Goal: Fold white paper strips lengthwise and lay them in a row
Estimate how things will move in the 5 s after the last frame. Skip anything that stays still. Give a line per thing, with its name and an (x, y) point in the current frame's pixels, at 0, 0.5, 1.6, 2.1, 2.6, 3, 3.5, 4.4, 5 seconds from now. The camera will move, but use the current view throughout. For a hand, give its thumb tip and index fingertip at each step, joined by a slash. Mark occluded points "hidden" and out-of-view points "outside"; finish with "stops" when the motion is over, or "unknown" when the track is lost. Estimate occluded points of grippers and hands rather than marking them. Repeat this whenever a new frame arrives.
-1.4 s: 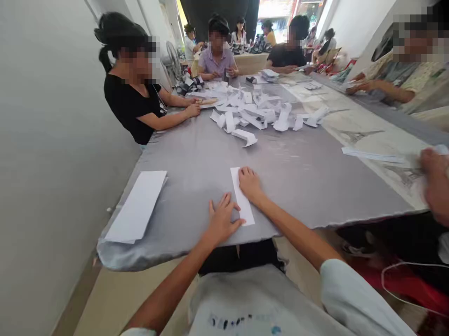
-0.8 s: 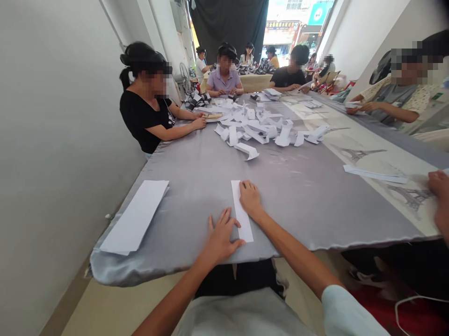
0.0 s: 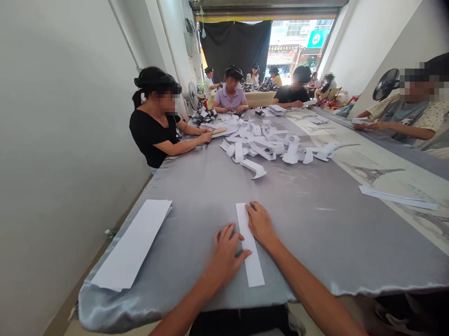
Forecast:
folded white paper strip: (248, 242) (245, 242) (234, 242) (239, 247) (244, 230) (254, 220) (258, 216) (255, 206) (254, 201)
left hand: (248, 251)/(243, 243) (242, 234)/(238, 219) (233, 217)/(230, 213) (238, 221)/(236, 227) (244, 228)/(238, 236) (244, 231)/(241, 237) (245, 234)/(240, 241) (243, 230)/(237, 238) (242, 226)/(238, 230)
right hand: (252, 214)/(246, 206) (249, 212)/(242, 205) (241, 215)/(241, 202) (240, 213)/(242, 222) (253, 201)/(252, 210) (264, 195)/(264, 204) (271, 193)/(269, 200) (245, 210)/(248, 216) (237, 219)/(238, 218)

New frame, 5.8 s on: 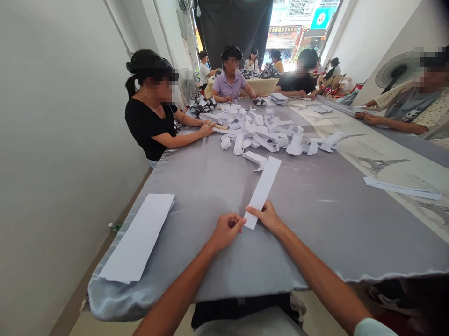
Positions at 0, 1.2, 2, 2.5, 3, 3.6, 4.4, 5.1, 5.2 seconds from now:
folded white paper strip: (263, 191) (259, 192) (258, 192) (252, 195) (252, 198) (250, 205) (251, 220) (252, 232) (251, 234)

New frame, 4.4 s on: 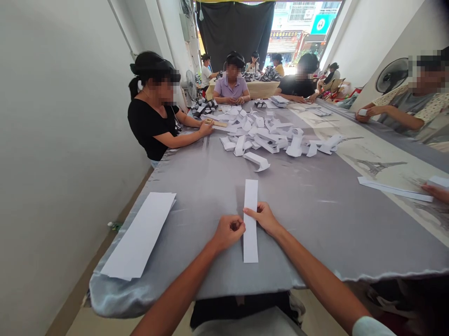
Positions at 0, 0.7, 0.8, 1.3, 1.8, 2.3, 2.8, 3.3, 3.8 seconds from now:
folded white paper strip: (250, 219) (252, 231) (251, 233) (250, 242) (251, 245) (247, 255) (247, 255) (245, 241) (241, 245)
left hand: (245, 224)/(239, 231) (245, 221)/(237, 230) (244, 220)/(236, 229) (245, 221)/(233, 230) (245, 218)/(242, 226) (244, 227)/(240, 232) (247, 222)/(243, 229) (246, 213)/(242, 211) (245, 212)/(246, 211)
right hand: (243, 210)/(248, 215) (243, 211)/(248, 217) (241, 214)/(246, 218) (243, 211)/(247, 216) (243, 210)/(247, 215) (245, 208)/(245, 214) (248, 204)/(246, 210) (253, 200)/(252, 209) (247, 206)/(245, 204)

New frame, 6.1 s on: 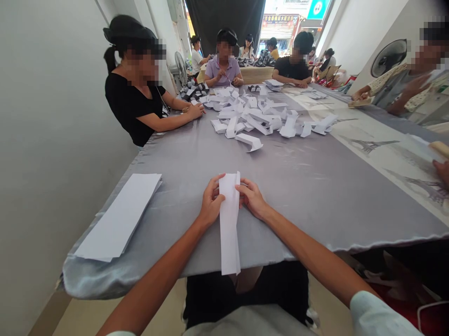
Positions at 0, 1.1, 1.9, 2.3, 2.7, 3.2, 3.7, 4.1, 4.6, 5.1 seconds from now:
folded white paper strip: (229, 222) (237, 227) (242, 227) (241, 227) (241, 227) (242, 229) stops
left hand: (225, 198)/(226, 177) (237, 196)/(235, 189) (230, 189)/(228, 181) (229, 188)/(228, 183) (229, 189)/(227, 183) (228, 187)/(227, 185) (230, 189)/(228, 184) stops
right hand: (234, 186)/(233, 182) (235, 183)/(229, 186) (231, 191)/(229, 184) (230, 193)/(229, 183) (228, 195)/(229, 184) (228, 196)/(229, 185) (231, 190)/(229, 188) stops

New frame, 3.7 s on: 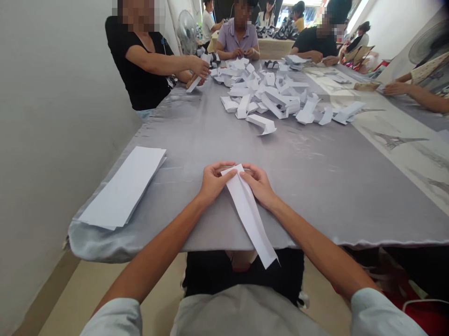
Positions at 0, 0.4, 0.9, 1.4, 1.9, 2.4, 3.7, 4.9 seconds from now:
folded white paper strip: (248, 214) (250, 213) (248, 215) (249, 214) (249, 216) (247, 219) (244, 226) (246, 221)
left hand: (239, 170)/(235, 165) (237, 171)/(237, 166) (238, 171)/(238, 167) (238, 170)/(238, 164) (239, 169)/(239, 169) (239, 169)/(238, 171) (242, 173)/(241, 175) (240, 172)/(238, 171)
right hand: (239, 172)/(236, 169) (240, 171)/(237, 169) (240, 172)/(237, 169) (241, 172)/(238, 168) (239, 173)/(236, 170) (240, 171)/(237, 175) (243, 170)/(247, 180) (241, 171)/(244, 179)

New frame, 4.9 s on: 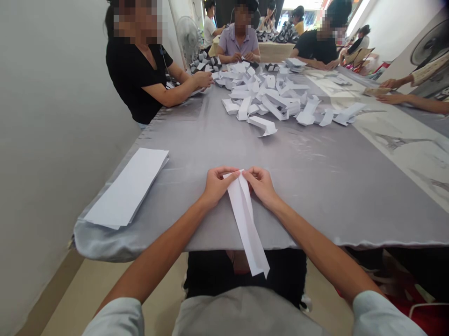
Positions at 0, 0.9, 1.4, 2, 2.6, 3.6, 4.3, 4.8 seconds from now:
folded white paper strip: (247, 221) (246, 220) (246, 220) (247, 221) (248, 214) (248, 214) (247, 210) (247, 210)

